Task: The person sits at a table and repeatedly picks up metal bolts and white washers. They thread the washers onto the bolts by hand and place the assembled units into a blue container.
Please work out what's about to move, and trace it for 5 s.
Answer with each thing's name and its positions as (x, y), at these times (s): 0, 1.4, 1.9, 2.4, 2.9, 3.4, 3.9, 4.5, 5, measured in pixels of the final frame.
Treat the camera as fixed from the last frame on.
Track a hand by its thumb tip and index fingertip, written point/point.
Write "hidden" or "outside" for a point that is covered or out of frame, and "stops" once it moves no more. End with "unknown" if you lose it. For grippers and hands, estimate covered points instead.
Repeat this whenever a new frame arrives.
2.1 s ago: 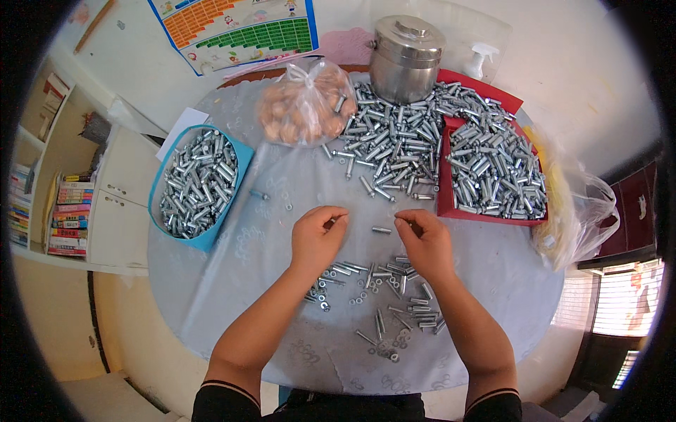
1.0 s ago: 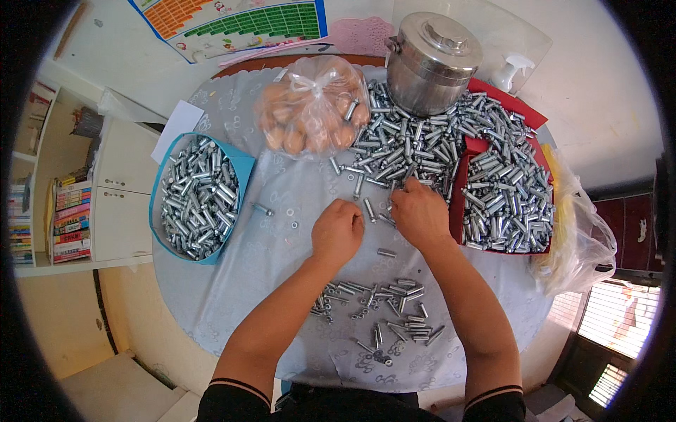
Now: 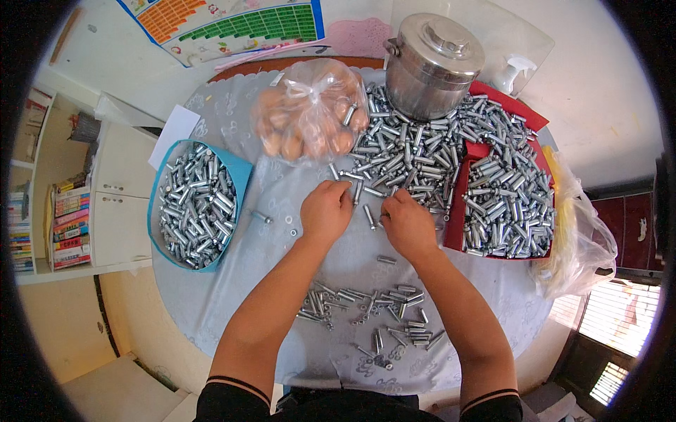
small metal washer: (288, 219) (288, 219) (288, 219) (288, 219) (288, 219) (288, 219) (291, 216) (307, 236) hidden
left hand: (346, 194)/(348, 186) (345, 198)/(349, 190) (341, 212)/(343, 208) (363, 329)/(364, 323) (358, 344)/(362, 338) (293, 231)/(290, 222) (289, 220)/(289, 214) (309, 233)/(311, 227) (372, 318)/(376, 312)
right hand: (391, 216)/(391, 213) (386, 200)/(386, 200) (387, 206)/(385, 204) (397, 326)/(399, 321) (400, 340)/(403, 338) (412, 326)/(415, 322) (416, 323)/(418, 319) (420, 321)/(422, 318) (432, 320)/(435, 315)

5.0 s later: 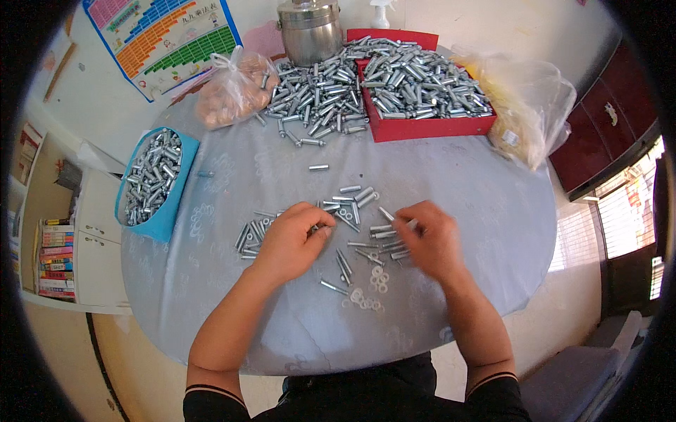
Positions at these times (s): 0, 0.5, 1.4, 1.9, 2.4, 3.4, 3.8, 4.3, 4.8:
steel bolt: (334, 287) (334, 287) (334, 287) (334, 287) (333, 281) (336, 233) (337, 230) (344, 236) (338, 231)
steel anchor sleeve: (387, 214) (387, 214) (387, 214) (387, 214) (385, 211) (369, 221) (361, 226) (346, 237) (338, 233)
left hand: (324, 231)/(327, 223) (305, 221)/(302, 207) (298, 233)/(299, 223) (335, 278)/(334, 265) (316, 284)/(319, 273) (326, 240)/(327, 230) (323, 237)/(324, 227) (340, 242)/(344, 228) (327, 239)/(330, 226)
right hand: (404, 220)/(404, 215) (472, 203)/(476, 200) (405, 190)/(407, 187) (403, 200)/(405, 195) (388, 213)/(392, 204) (370, 236)/(361, 223) (375, 229)/(367, 216) (360, 235)/(363, 230) (394, 277)/(387, 271)

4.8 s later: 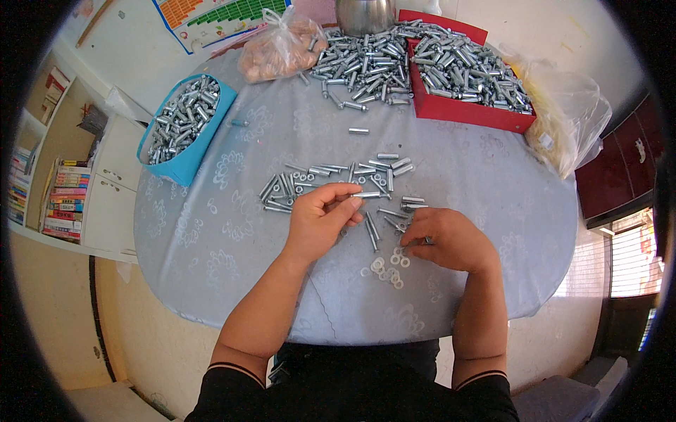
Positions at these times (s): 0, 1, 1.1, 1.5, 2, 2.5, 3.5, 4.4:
steel bolt: (368, 195) (377, 201) (380, 205) (373, 197) (375, 199) (377, 202) (353, 179) (368, 194)
steel anchor sleeve: (369, 195) (376, 201) (379, 204) (372, 197) (374, 199) (377, 202) (352, 179) (366, 194)
white flat washer: (399, 250) (393, 202) (391, 205) (382, 196) (385, 199) (388, 200) (362, 178) (378, 193)
left hand: (355, 201)/(359, 189) (361, 207)/(367, 196) (364, 208)/(368, 198) (356, 202)/(361, 192) (360, 204)/(364, 195) (363, 207)/(369, 198) (339, 186)/(342, 176) (352, 199)/(356, 190)
right hand: (415, 253)/(409, 245) (394, 211)/(397, 201) (394, 210)/(397, 200) (403, 235)/(400, 231) (405, 207)/(407, 200) (399, 201)/(397, 199) (387, 202)/(384, 192) (387, 196)/(383, 188)

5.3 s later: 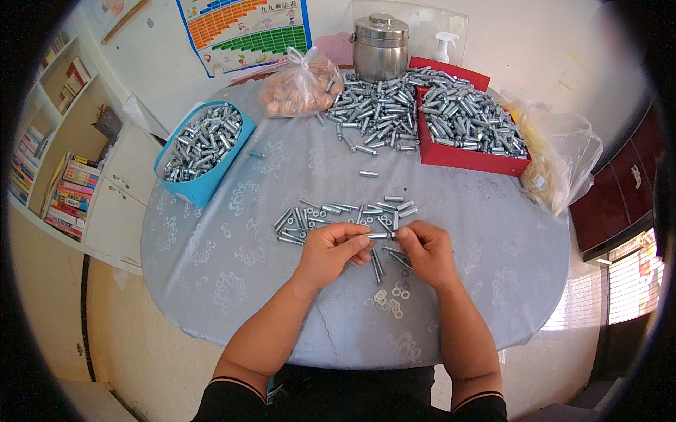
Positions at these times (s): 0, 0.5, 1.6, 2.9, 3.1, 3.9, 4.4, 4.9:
steel bolt: (378, 235) (378, 236) (389, 273) hidden hidden hidden hidden hidden
steel anchor sleeve: (377, 235) (377, 236) (389, 273) hidden hidden hidden hidden hidden
steel bolt: (375, 271) (375, 271) (375, 271) (375, 271) (365, 261) (359, 238) (368, 241) (377, 240)
steel anchor sleeve: hidden hidden hidden (412, 240) (412, 240) (401, 234) (389, 239) (382, 238)
white flat washer: (388, 235) (387, 236) (397, 268) hidden hidden hidden hidden hidden
left hand: (364, 239)/(368, 231) (364, 239)/(368, 231) (339, 220)/(345, 214) (379, 284)/(372, 259) (365, 272)/(363, 255) (343, 249)/(341, 242) (352, 250)/(351, 241) (367, 249)/(367, 237)
right hand: (393, 238)/(398, 234) (394, 242)/(397, 240) (403, 263)/(398, 255) (428, 230)/(429, 225) (419, 243)/(420, 236) (408, 240)/(405, 230) (398, 245)/(395, 234) (396, 243)/(396, 232)

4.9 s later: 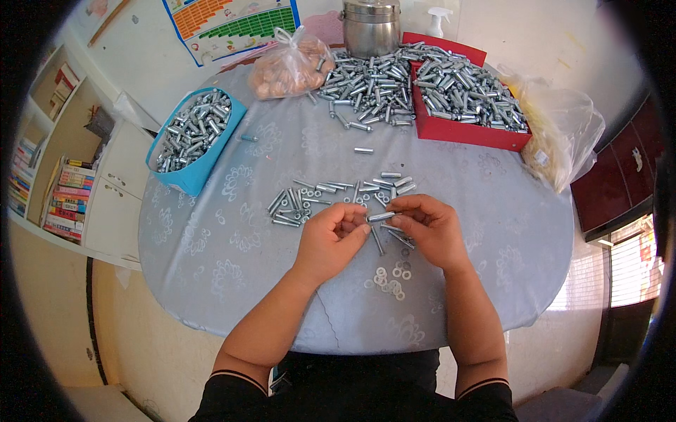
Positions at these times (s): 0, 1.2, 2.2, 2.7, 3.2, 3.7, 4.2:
steel bolt: (375, 218) (379, 222) (376, 218) (314, 181) (327, 188) (325, 188) (331, 192)
steel anchor sleeve: (380, 216) (377, 222) (375, 218) (312, 181) (325, 187) (325, 188) (331, 191)
white flat washer: hidden (401, 223) (390, 216) (321, 178) (336, 186) (336, 186) (342, 191)
left hand: (365, 228)/(364, 215) (366, 224)/(371, 215) (361, 221)/(368, 211) (298, 188)/(306, 179) (311, 191)/(319, 183) (312, 191)/(320, 184) (315, 194)/(325, 187)
right hand: (394, 221)/(394, 209) (406, 219)/(406, 217) (396, 217)/(396, 211) (412, 203)/(413, 201) (393, 215)/(393, 208) (367, 232)/(365, 226) (361, 223)/(361, 218)

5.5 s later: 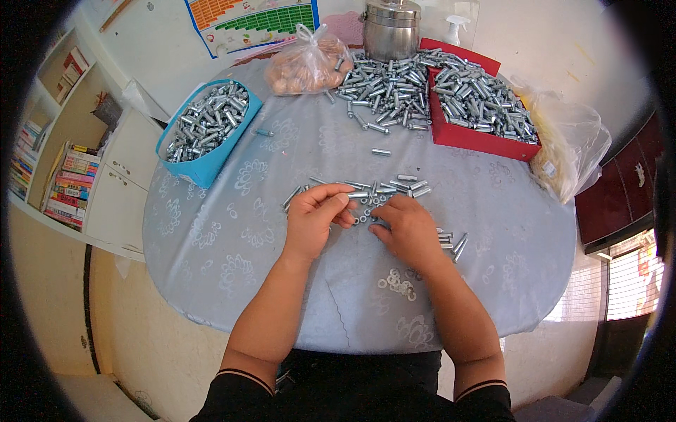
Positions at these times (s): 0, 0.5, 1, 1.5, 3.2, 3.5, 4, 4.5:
steel bolt: (359, 194) (366, 200) (375, 205) (383, 214) hidden (380, 214) stops
steel anchor sleeve: (358, 194) (365, 200) (374, 205) (382, 214) hidden (379, 214) (381, 216) (384, 211)
white flat washer: (369, 194) (375, 200) (385, 205) (392, 215) hidden (390, 215) (391, 217) (396, 210)
small steel nut: (373, 216) (387, 205) (391, 204) (400, 215) (394, 213) (394, 215) (396, 217) (399, 210)
left hand: (343, 195)/(351, 189) (352, 200)/(359, 194) (360, 206)/(367, 199) (367, 214)/(375, 207) unknown
right hand: (378, 227)/(380, 216) (392, 210)/(392, 205) (393, 211)/(394, 202) (399, 214)/(400, 214) (395, 221)/(397, 217) (393, 220)/(396, 215) (393, 219)/(395, 218) (400, 210)/(398, 213)

